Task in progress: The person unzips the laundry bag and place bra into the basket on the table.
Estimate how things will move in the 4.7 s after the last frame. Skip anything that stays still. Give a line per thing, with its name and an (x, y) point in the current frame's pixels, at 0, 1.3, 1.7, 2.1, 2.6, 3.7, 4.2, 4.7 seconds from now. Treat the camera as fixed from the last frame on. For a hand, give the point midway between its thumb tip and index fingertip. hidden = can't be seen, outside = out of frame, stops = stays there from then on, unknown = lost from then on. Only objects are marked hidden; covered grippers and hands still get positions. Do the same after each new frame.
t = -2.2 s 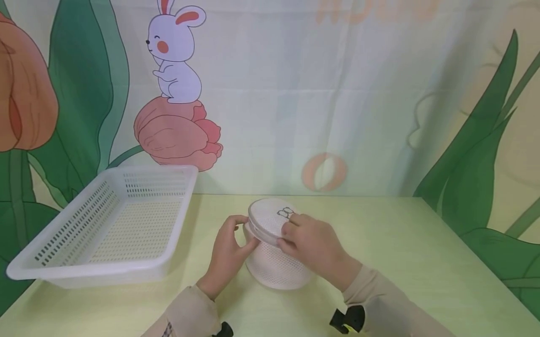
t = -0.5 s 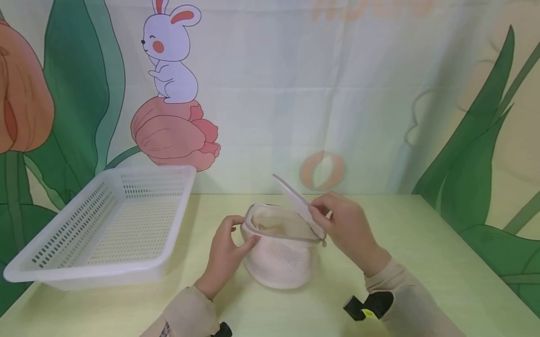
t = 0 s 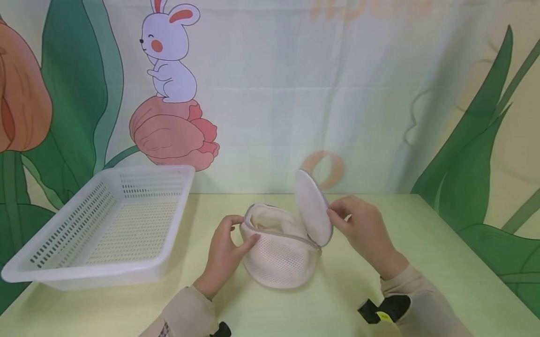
right hand: (325, 208) (353, 224) (359, 230) (361, 238) (359, 245) (350, 236) (329, 232) (316, 236)

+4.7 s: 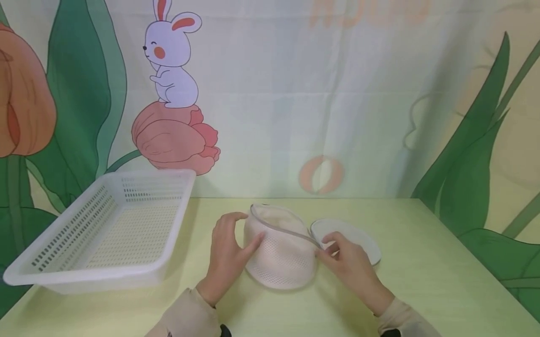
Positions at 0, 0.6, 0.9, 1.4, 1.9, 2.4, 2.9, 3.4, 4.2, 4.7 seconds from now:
white mesh laundry bag: (281, 248) (280, 248) (280, 248) (277, 250) (277, 251) (275, 251) (273, 252) (270, 253) stops
left hand: (256, 220) (259, 205) (267, 198) (280, 202) (275, 216) (272, 221) (270, 227) (265, 234) (259, 235) (253, 233)
right hand: (315, 241) (308, 244) (305, 248) (303, 250) (301, 257) (297, 253) (295, 258) stops

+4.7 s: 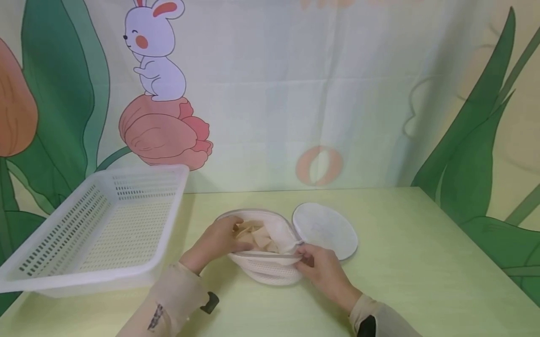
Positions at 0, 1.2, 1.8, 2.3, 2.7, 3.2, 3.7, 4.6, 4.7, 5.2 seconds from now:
beige bra: (255, 237) (255, 238) (255, 232) (257, 231) (257, 226) (260, 216) (262, 210) (253, 198) (249, 195) (227, 185)
left hand: (250, 229) (246, 234) (246, 227) (245, 225) (244, 217) (241, 208) (237, 201) (224, 188) (222, 186) (198, 178)

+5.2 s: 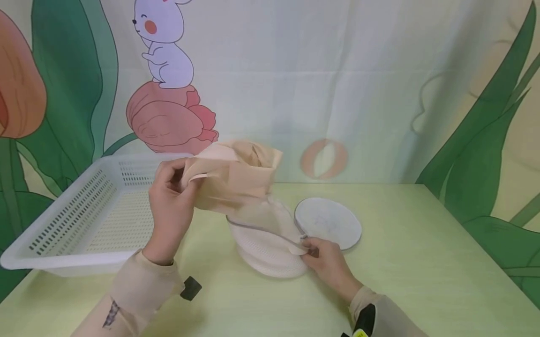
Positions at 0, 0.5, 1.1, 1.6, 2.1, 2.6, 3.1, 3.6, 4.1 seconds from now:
beige bra: (233, 176) (178, 164) (113, 157) (111, 185) (118, 216) (124, 229) (125, 231) (129, 232) (129, 232)
left hand: (204, 168) (153, 159) (88, 154) (87, 179) (105, 202) (126, 220) stops

